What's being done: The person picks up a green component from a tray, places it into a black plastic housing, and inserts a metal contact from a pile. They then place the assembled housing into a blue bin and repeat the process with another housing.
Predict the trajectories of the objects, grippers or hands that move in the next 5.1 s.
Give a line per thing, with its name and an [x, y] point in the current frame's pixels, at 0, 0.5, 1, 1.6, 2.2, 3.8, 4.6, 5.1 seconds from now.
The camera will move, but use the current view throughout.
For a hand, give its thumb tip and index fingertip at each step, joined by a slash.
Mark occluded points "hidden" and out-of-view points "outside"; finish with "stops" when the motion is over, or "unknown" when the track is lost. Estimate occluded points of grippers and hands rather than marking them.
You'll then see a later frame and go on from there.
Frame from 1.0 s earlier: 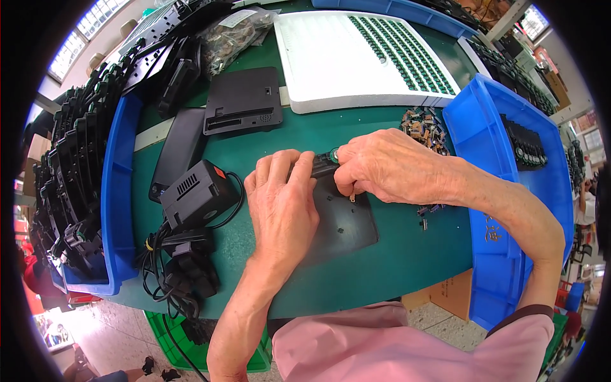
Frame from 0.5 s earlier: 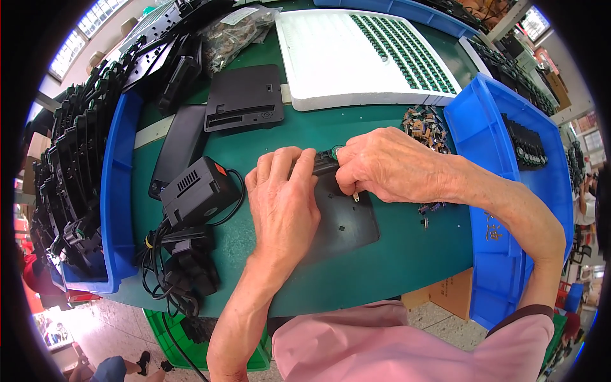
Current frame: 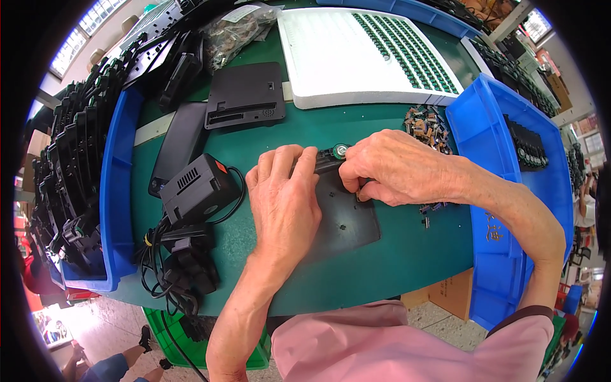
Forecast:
black plastic housing: [335, 206] [335, 206] [335, 206] [335, 206] [335, 206] [352, 220] [546, 124] [537, 175]
copper metal contact: [358, 194] [359, 193] [359, 194] hidden hidden [360, 201] [546, 139] [534, 191]
right hand: [369, 192]/[364, 188] [372, 188]/[367, 183] [373, 186]/[370, 177] [407, 153]/[374, 124] [383, 172]/[365, 142] [352, 176]/[345, 160] [556, 127]/[558, 121] [545, 186]/[548, 182]

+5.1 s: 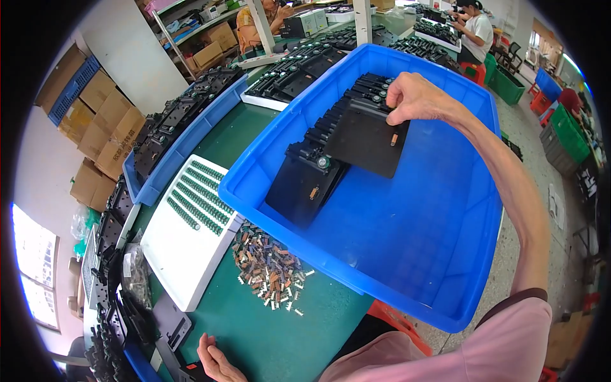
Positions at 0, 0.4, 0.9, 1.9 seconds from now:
black plastic housing: [368, 137] [301, 183] [296, 186] [296, 185]
copper metal contact: [393, 139] [324, 185] [313, 197] [309, 201]
left hand: [206, 345]/[203, 335] [208, 344]/[206, 334] [216, 342]/[213, 333] [222, 343]/[216, 335]
right hand: [394, 123]/[397, 110] [333, 157]/[345, 145] [322, 173]/[331, 158] [300, 152]/[314, 149]

